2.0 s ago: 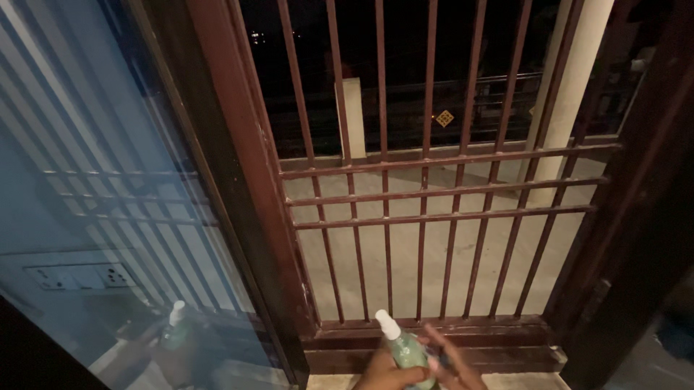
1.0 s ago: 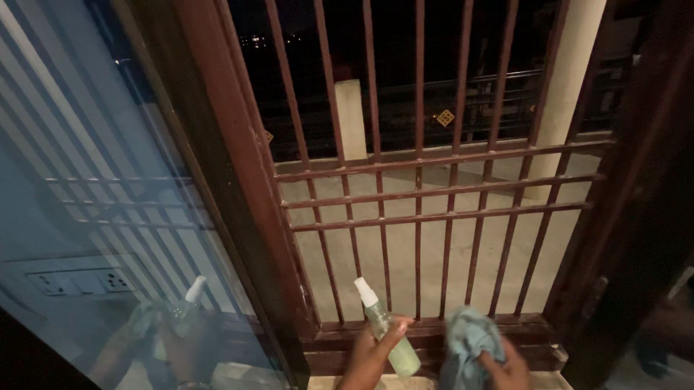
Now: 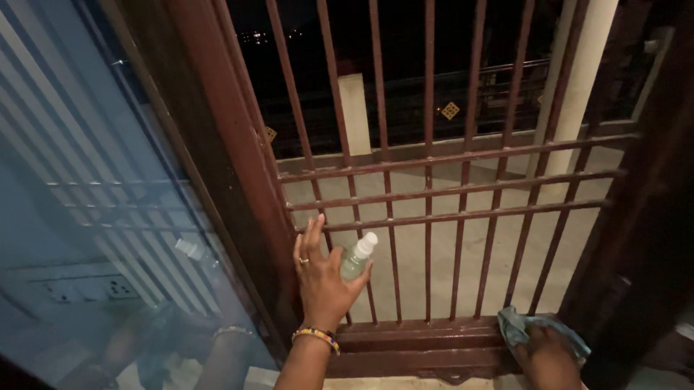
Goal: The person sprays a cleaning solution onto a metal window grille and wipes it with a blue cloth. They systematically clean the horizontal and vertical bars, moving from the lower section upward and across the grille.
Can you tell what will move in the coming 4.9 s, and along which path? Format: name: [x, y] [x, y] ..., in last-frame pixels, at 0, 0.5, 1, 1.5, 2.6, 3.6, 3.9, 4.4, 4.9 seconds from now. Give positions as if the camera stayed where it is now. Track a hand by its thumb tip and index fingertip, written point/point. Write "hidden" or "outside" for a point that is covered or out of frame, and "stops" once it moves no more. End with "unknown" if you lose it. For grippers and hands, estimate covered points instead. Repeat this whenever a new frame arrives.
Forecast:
clear spray bottle with white nozzle: [355, 263] [356, 261] [354, 252] [353, 249] [357, 258] [354, 260] [355, 256] [356, 256] [357, 251]
blue cloth: [537, 334] [415, 342] [466, 356] [506, 339] [506, 352] [444, 352] [486, 367] [510, 368] [504, 367]
right hand: [518, 347]/[528, 328] [410, 351]/[402, 336] [476, 351]/[481, 332] [489, 343]/[497, 326] [516, 345]/[516, 321] [454, 370]/[438, 345] [519, 378]/[498, 347] [528, 364]/[535, 346] [498, 367]/[520, 357]

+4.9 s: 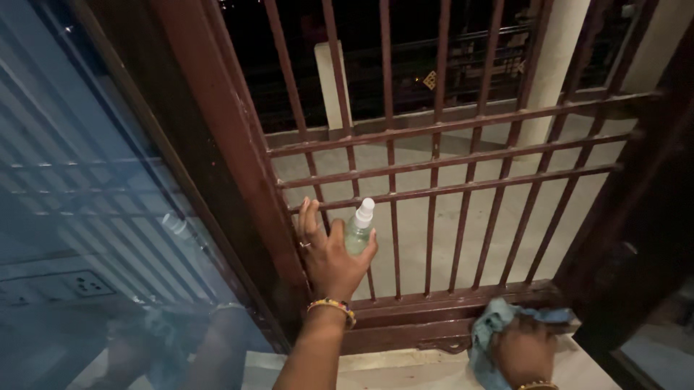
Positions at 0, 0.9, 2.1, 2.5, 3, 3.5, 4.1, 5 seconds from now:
clear spray bottle with white nozzle: [358, 231] [354, 236] [350, 243] [349, 239] stops
blue cloth: [503, 336] [473, 349] [357, 358] [458, 352] [442, 346] [453, 327] [455, 332] [491, 316]
left hand: [371, 230]/[344, 229] [365, 238]/[339, 231] stops
right hand: [497, 337]/[518, 326] [492, 343]/[497, 320] [369, 368]/[350, 346] [468, 353]/[451, 323] [446, 338]/[438, 325] [463, 319]/[471, 289] [466, 304]/[462, 279] [508, 331]/[495, 292]

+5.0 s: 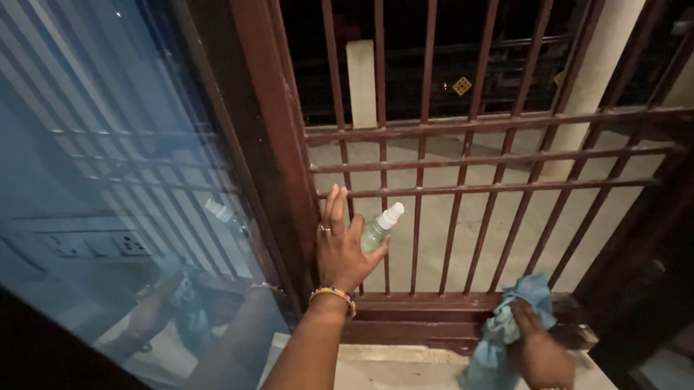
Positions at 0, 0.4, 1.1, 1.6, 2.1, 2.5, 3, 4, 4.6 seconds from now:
blue cloth: [507, 327] [505, 316] [501, 338] [512, 329] [508, 335] [515, 329] [537, 332] [534, 332] [411, 317]
right hand: [524, 345]/[514, 303] [513, 353]/[503, 299] [510, 311]/[504, 284] [518, 346]/[529, 306] [521, 323]/[527, 291] [535, 326]/[532, 295] [547, 340]/[569, 309] [538, 325]/[549, 301] [409, 344]/[418, 304]

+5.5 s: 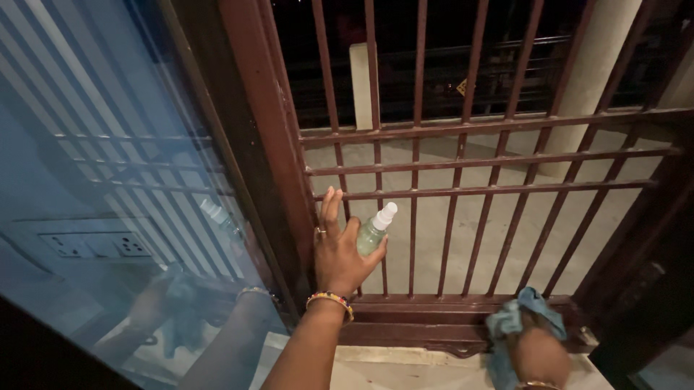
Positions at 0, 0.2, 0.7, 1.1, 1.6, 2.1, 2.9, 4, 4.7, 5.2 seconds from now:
clear spray bottle with white nozzle: [372, 233] [373, 236] [374, 232] [375, 235] [377, 237] [359, 237] [364, 238] [362, 234] [362, 227] [373, 189]
blue cloth: [516, 327] [496, 326] [519, 325] [480, 332] [509, 329] [445, 337] [418, 338] [402, 332] [498, 268] [458, 211]
left hand: [383, 236]/[360, 230] [384, 238]/[360, 231] [387, 236]/[363, 228] [387, 237]/[364, 229] [388, 238]/[364, 230] [371, 238]/[347, 230] [374, 240]/[351, 229] [373, 237]/[350, 228] [374, 230]/[350, 224] [388, 194]/[361, 188]
right hand: [510, 336]/[524, 313] [494, 334]/[500, 311] [512, 328]/[524, 305] [489, 339]/[486, 304] [496, 339]/[503, 311] [460, 351]/[452, 312] [430, 352]/[418, 311] [413, 355]/[395, 319] [526, 264]/[536, 239] [454, 231]/[468, 183]

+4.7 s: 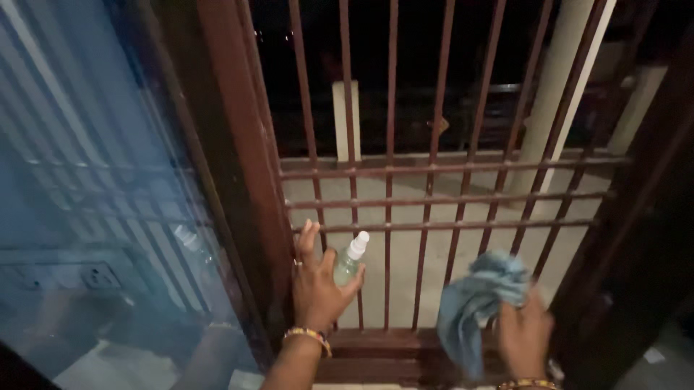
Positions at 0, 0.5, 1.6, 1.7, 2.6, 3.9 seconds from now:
clear spray bottle with white nozzle: [348, 263] [360, 226] [365, 210] [364, 208] [364, 212] [361, 281]
blue cloth: [479, 303] [440, 247] [437, 225] [437, 225] [429, 229] [436, 233]
left hand: [360, 265]/[337, 260] [375, 231]/[348, 225] [379, 218]/[355, 207] [378, 219]/[354, 208] [379, 229]/[353, 214] [351, 266]/[339, 268]
right hand: [504, 299]/[512, 274] [436, 266]/[448, 220] [446, 203]/[471, 160] [445, 200]/[472, 158] [439, 180]/[470, 163] [447, 195]/[476, 162]

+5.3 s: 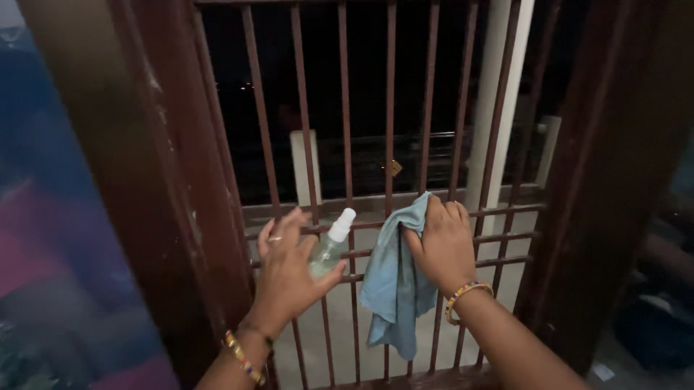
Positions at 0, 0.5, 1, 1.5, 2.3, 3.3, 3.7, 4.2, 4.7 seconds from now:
clear spray bottle with white nozzle: [330, 248] [328, 245] [323, 247] [320, 251] [321, 254] [318, 184] [317, 184] [319, 180] [321, 176]
blue cloth: [398, 276] [401, 279] [408, 277] [406, 282] [406, 284] [468, 240] [462, 210] [437, 178] [433, 238]
left hand: [343, 266]/[318, 243] [349, 260]/[323, 248] [345, 261]/[318, 250] [344, 261]/[316, 251] [346, 262]/[317, 252] [344, 189]/[320, 178] [346, 186]/[317, 172] [346, 186]/[322, 173] [346, 183]/[321, 167]
right hand: [407, 230]/[428, 199] [402, 236]/[422, 201] [400, 255]/[410, 191] [404, 262]/[412, 206] [408, 267]/[407, 212] [442, 187]/[461, 137] [445, 150]/[474, 90] [448, 89]/[470, 41] [442, 188]/[457, 154]

